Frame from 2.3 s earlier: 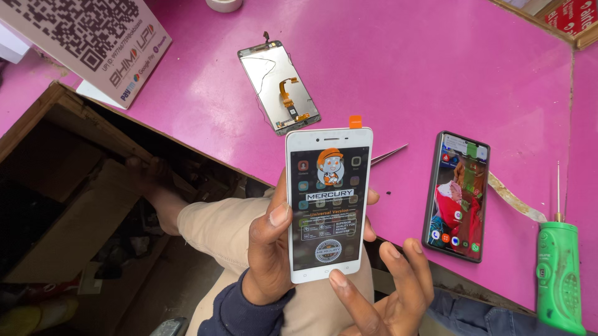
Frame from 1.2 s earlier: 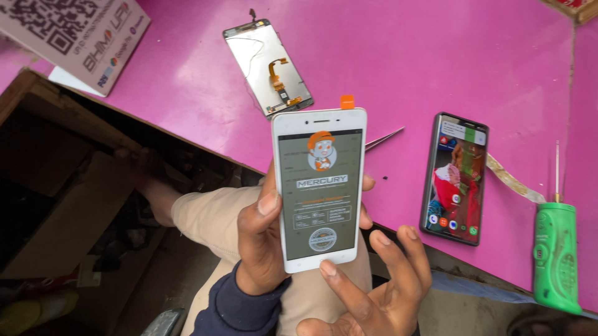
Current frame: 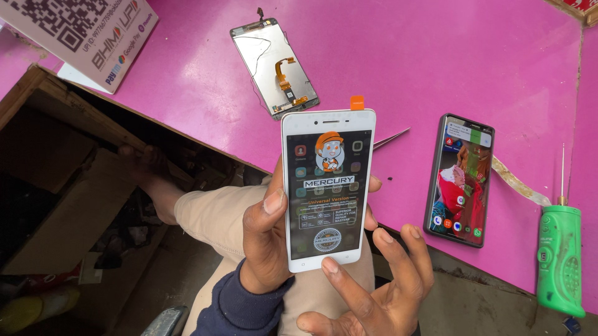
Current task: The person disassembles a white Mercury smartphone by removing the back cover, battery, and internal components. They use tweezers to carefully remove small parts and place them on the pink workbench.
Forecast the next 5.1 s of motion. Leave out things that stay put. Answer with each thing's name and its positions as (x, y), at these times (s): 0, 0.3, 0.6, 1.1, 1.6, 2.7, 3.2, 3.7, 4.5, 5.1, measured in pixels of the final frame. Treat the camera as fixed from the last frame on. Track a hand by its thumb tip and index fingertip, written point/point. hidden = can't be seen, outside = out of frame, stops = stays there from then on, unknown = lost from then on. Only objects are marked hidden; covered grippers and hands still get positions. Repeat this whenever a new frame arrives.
white smartphone: (327, 190) (327, 191) (329, 190) (327, 187) (329, 187) (333, 190) (328, 188) (328, 189) (334, 213) (342, 221)
left hand: (275, 193)/(335, 135) (279, 192)/(338, 135) (279, 190)/(338, 136) (278, 191)/(336, 137) (280, 188)/(339, 135) (280, 192)/(339, 134) (276, 186)/(336, 131) (278, 186)/(342, 135) (276, 185)/(319, 161) (291, 193)/(332, 159)
right hand: (304, 323)/(336, 259) (301, 331)/(336, 265) (304, 326)/(339, 262) (309, 317)/(335, 261) (307, 324)/(336, 262) (297, 322)/(343, 198) (320, 329)/(346, 243) (318, 334)/(340, 265) (346, 233)/(374, 178) (381, 217)/(401, 165)

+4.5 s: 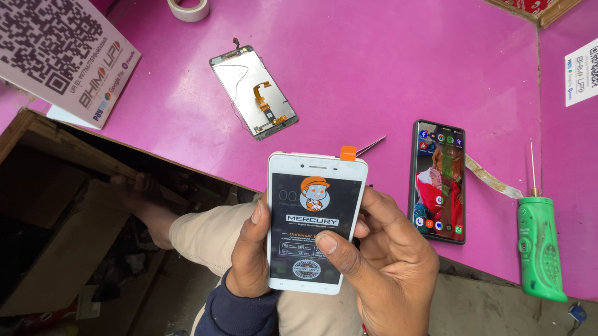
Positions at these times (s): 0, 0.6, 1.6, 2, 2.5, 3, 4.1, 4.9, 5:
white smartphone: (312, 224) (319, 231) (320, 233) (324, 244) (325, 249) (318, 235) (297, 201) (303, 217) (304, 220)
left hand: (257, 203)/(297, 176) (268, 210)/(309, 173) (270, 214)/(310, 181) (278, 224)/(330, 199) (282, 228)/(330, 214) (261, 212)/(333, 171) (242, 189)/(297, 153) (261, 209)/(322, 164) (261, 213)/(328, 173)
right hand: (322, 242)/(344, 189) (351, 224)/(367, 174) (396, 197)/(368, 165) (298, 231)/(389, 114) (311, 203)/(383, 117) (384, 170)/(409, 99) (371, 225)/(363, 189) (497, 304)/(420, 205) (461, 281)/(438, 183)

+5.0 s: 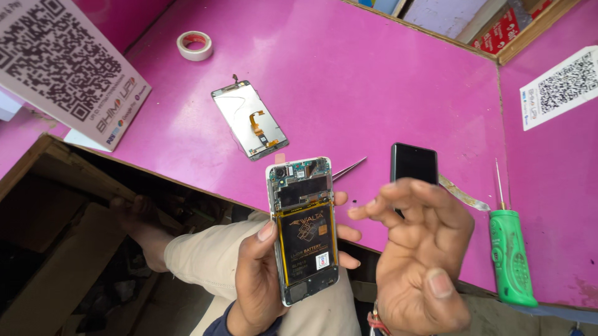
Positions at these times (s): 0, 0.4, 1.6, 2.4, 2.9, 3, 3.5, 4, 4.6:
white smartphone: (304, 231) (314, 234) (264, 198) (295, 222) (299, 225) (299, 225) (296, 227) (289, 218) (289, 218)
black battery with yellow edges: (307, 242) (315, 245) (363, 142) (336, 135) stops
teal phone motherboard: (301, 184) (314, 190) (248, 154) (293, 175) (299, 178) (299, 178) (296, 190) hidden hidden
left hand: (267, 223)/(324, 191) (273, 231)/(333, 203) (218, 186)/(273, 155) (258, 200)/(314, 183) (265, 202)/(319, 183) (265, 203)/(320, 186) (274, 230)/(306, 177) (275, 260)/(285, 176) (279, 263)/(284, 176)
right hand: (434, 277)/(415, 198) (397, 270)/(416, 171) (362, 161)/(361, 141) (340, 213)/(375, 114) (343, 214)/(380, 115) (345, 207)/(380, 111) (317, 184)/(404, 125) (317, 186)/(423, 125) (316, 190)/(431, 126)

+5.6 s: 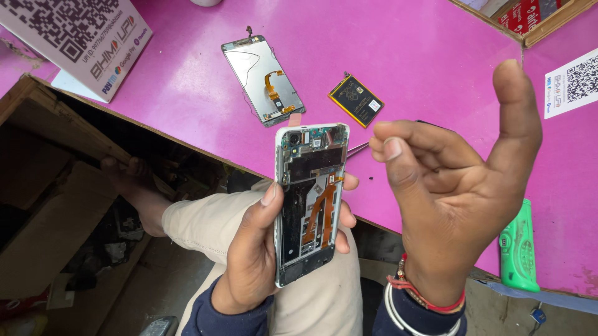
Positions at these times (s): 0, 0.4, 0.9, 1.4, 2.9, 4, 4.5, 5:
white smartphone: (308, 203) (312, 209) (317, 212) (316, 212) (324, 213) (326, 223) (328, 223) (322, 224)
teal phone motherboard: (313, 154) (321, 164) (327, 167) (326, 169) (336, 189) (339, 191) (342, 190) (336, 192)
left hand: (269, 183)/(336, 169) (273, 192)/(335, 178) (276, 193)/(339, 188) (276, 195)/(339, 182) (308, 208)/(346, 165) (307, 215)/(349, 174) (307, 217)/(347, 171) (302, 222)/(345, 183)
right hand: (390, 143)/(509, 77) (340, 191)/(460, 78) (343, 186)/(475, 79) (340, 200)/(498, 106) (355, 229)/outside (323, 205)/(517, 147) (324, 214)/(525, 151) (361, 201)/(541, 95)

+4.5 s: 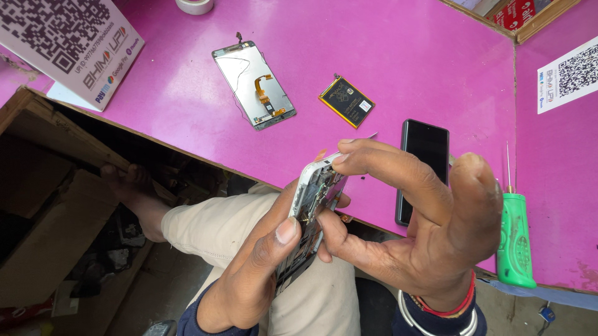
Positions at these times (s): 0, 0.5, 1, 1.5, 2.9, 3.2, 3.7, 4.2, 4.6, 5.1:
white smartphone: (310, 222) (309, 224) (313, 227) (306, 228) (290, 195) (299, 201) (290, 200) (271, 196) (272, 194) (265, 186)
teal phone motherboard: (323, 189) (322, 191) (326, 196) (320, 195) (292, 171) (309, 191) (317, 191) (308, 216) (310, 214) (293, 193)
left hand: (288, 217)/(334, 170) (286, 222)/(333, 182) (286, 226)/(338, 183) (275, 224)/(316, 169) (269, 214)/(280, 142) (289, 239)/(304, 154) (276, 232)/(294, 155) (236, 194)/(283, 158) (237, 188)/(281, 158) (204, 173)/(266, 136)
right hand: (310, 213)/(476, 145) (346, 200)/(511, 89) (377, 170)/(512, 95) (325, 213)/(465, 108) (316, 216)/(372, 190) (291, 219)/(312, 186) (304, 214)/(315, 195) (289, 222)/(333, 178) (282, 240)/(332, 159) (273, 272)/(364, 168)

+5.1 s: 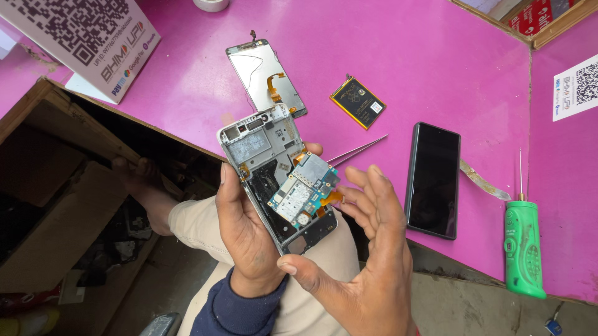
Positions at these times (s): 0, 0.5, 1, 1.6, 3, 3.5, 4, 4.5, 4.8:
white smartphone: (278, 182) (271, 181) (267, 180) (284, 195) (319, 222) (317, 226) (318, 231) (274, 198) (261, 194)
teal phone motherboard: (305, 190) (292, 183) (291, 183) (310, 202) (343, 240) (344, 243) (345, 249) (311, 203) (301, 197)
left hand: (220, 167)/(282, 133) (213, 164)/(268, 129) (207, 173)/(245, 122) (231, 170)/(297, 135) (285, 199)/(322, 167) (282, 202)/(337, 163) (283, 212)/(333, 164) (236, 191)/(274, 136) (222, 201)/(251, 135)
right hand: (284, 266)/(377, 168) (270, 259)/(368, 182) (276, 255)/(366, 189) (359, 201)/(395, 165) (350, 149)/(352, 134) (354, 148)/(356, 133) (350, 156)/(347, 138) (312, 262)/(396, 165) (277, 274)/(374, 187)

